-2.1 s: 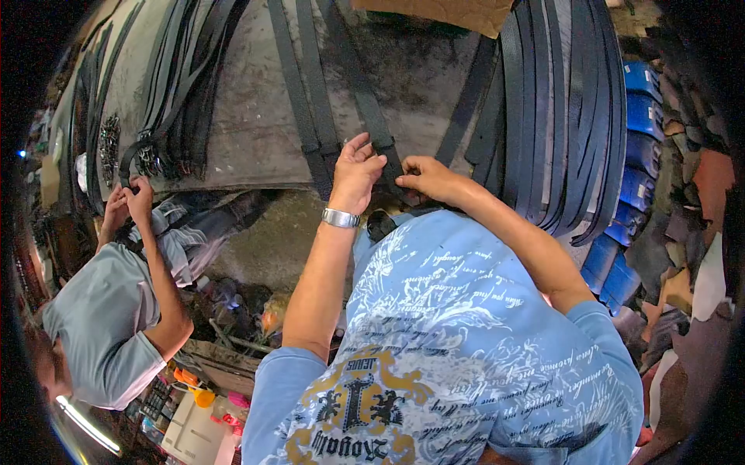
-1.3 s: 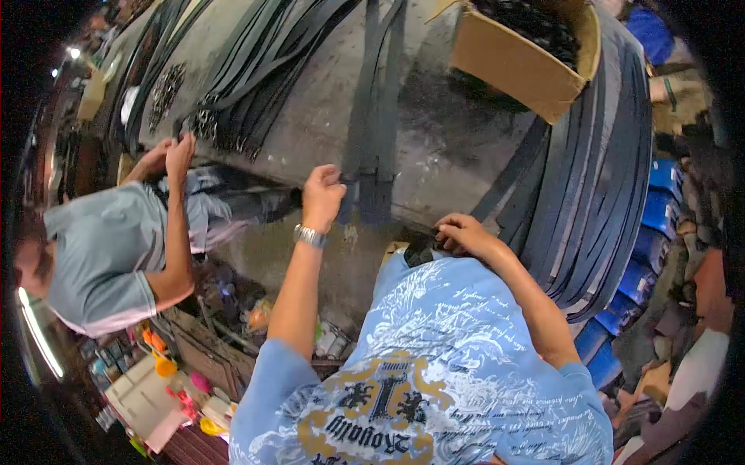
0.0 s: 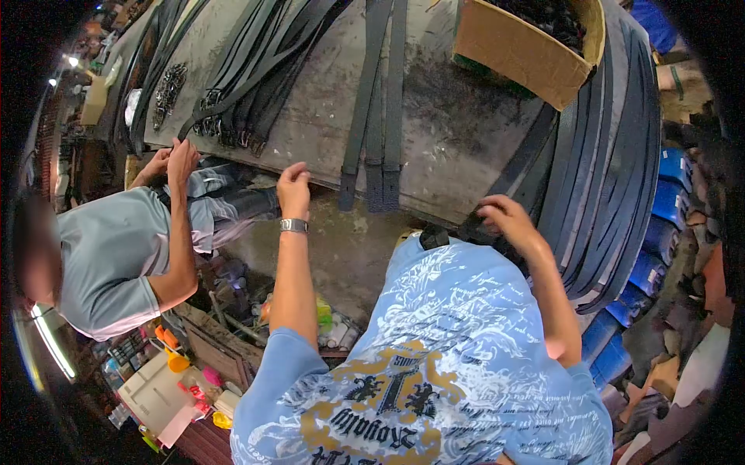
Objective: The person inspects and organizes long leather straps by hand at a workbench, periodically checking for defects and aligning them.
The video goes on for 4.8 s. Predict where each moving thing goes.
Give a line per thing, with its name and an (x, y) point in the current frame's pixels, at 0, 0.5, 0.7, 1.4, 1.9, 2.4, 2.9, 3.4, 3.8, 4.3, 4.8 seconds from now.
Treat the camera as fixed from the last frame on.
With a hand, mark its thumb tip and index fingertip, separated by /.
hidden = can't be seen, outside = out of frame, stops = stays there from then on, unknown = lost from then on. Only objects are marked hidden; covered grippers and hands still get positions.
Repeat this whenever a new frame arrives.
left hand: (307, 172)/(303, 165) outside (530, 3)/outside (529, 16)/outside (545, 17)/(522, 0) (550, 11)/outside (547, 4)/outside outside (596, 90)/(609, 64) (579, 299)/(576, 283) (569, 310)/(568, 300)
right hand: (486, 207)/(480, 202) (573, 230)/(579, 223) (574, 229)/(581, 223) (565, 228)/(583, 221) (606, 237)/(615, 236) (540, 229)/(560, 217) (563, 239)/(583, 233) (552, 266)/(574, 265) (575, 276)/(578, 275) (574, 305)/(577, 299) (573, 298)/(575, 291)

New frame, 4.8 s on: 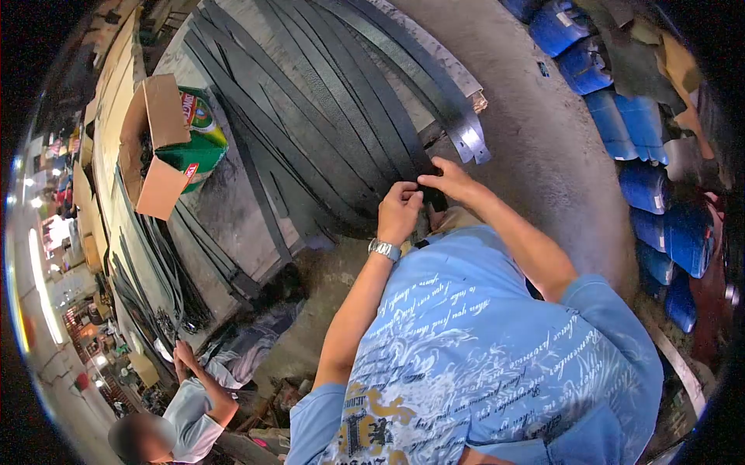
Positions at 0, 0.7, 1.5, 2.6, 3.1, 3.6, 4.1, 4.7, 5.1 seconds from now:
long black leather strap: hidden hidden hidden hidden (280, 175) (274, 148) (278, 151) (286, 149) (286, 150)
pair of black leather straps: hidden hidden hidden (271, 181) (263, 184) (246, 180) stops
left hand: (420, 195)/(412, 187) (398, 195)/(383, 192) (366, 223)/(353, 226) (314, 255)/(320, 261) (310, 257)/(316, 252) (294, 270)/(297, 270) (304, 257)/(285, 257) (280, 248)/(275, 248) (280, 252)/(278, 252)
right hand: (420, 176)/(429, 162) (409, 177)/(410, 165) (399, 214)/(401, 205) (363, 246)/(364, 233) (345, 249)/(348, 238) (379, 190)/(384, 186) (374, 213)/(379, 205) (381, 202)/(385, 192) (380, 204)/(384, 196)

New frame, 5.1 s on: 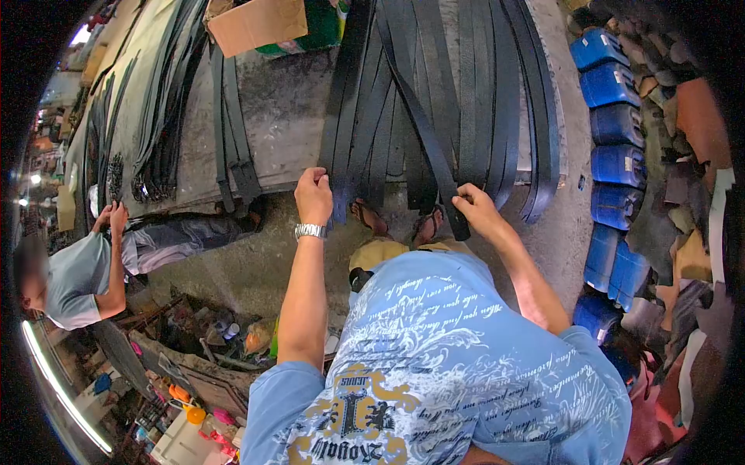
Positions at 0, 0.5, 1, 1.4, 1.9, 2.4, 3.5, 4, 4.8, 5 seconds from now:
long black leather strap: hidden hidden hidden hidden hidden hidden hidden hidden (455, 117) (473, 104)
left hand: (325, 175)/(321, 173) (385, 200)/(382, 204) (388, 203)/(387, 210) (384, 203)/(384, 210) (382, 203)/(381, 210) (387, 205)/(385, 215) (391, 204)/(378, 189) (429, 163)/(412, 160) (335, 280)/(330, 272) (334, 290)/(330, 281)
right hand: (453, 200)/(456, 195) (449, 201)/(453, 198) (428, 209)/(433, 206) (427, 208)/(432, 205) (424, 209)/(429, 206) (428, 218)/(427, 205) (439, 218)/(438, 212) (449, 211)/(445, 204) (507, 45)/(499, 46) (550, 15)/(540, 15)

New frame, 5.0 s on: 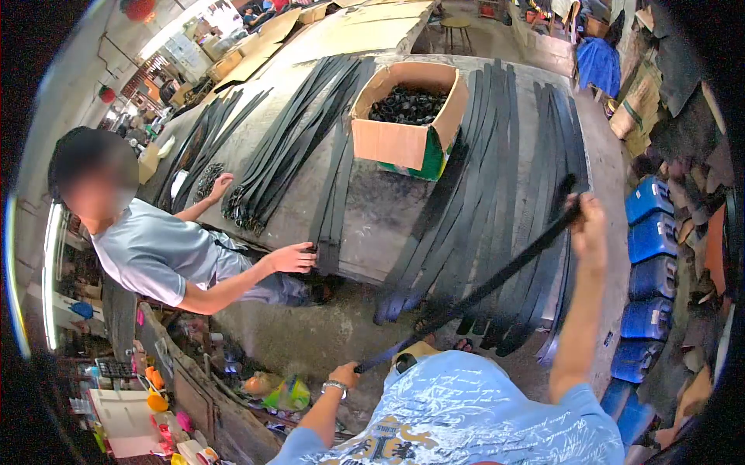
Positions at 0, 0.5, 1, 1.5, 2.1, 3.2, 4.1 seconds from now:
long black leather strap: (518, 262) (592, 364) (585, 225) (570, 235) (559, 234) (533, 223) (531, 228)
left hand: (359, 374)/(358, 367) (410, 355)/(409, 350) (539, 334)/(530, 328) (540, 315)/(528, 312) (527, 328)/(518, 318) (480, 316)/(476, 304) (527, 318)/(517, 298)

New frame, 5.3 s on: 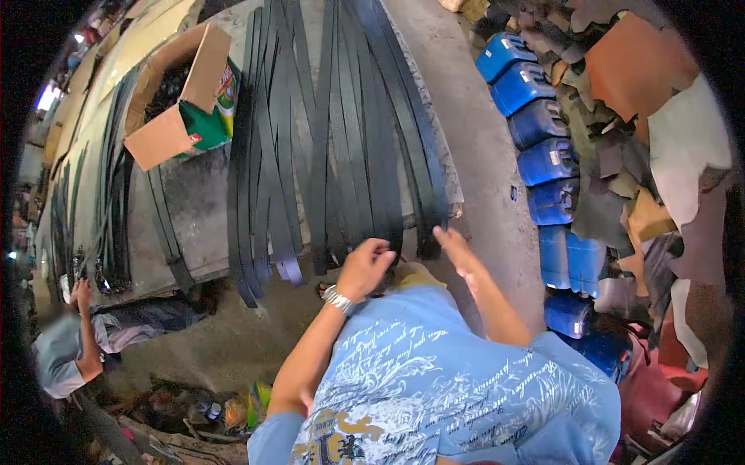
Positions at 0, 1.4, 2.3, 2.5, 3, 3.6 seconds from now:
bundle of black leather straps: (390, 128) (418, 73) (291, 303) (205, 433) outside (105, 451)
left hand: (391, 255)/(384, 247) (428, 209)/(402, 197) (325, 436)/(305, 425) outside outside outside
right hand: (436, 228)/(435, 234) (431, 185)/(416, 205) (294, 69)/(273, 76) (107, 297)/(102, 268) (154, 425)/(157, 421) (152, 447)/(136, 439)

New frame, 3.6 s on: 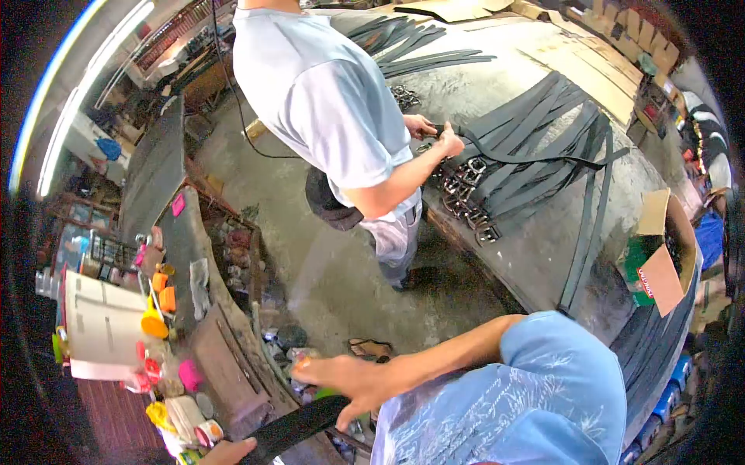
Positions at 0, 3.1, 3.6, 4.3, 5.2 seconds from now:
bundle of black leather straps: (291, 428) hidden (259, 16) (272, 21) (268, 5)

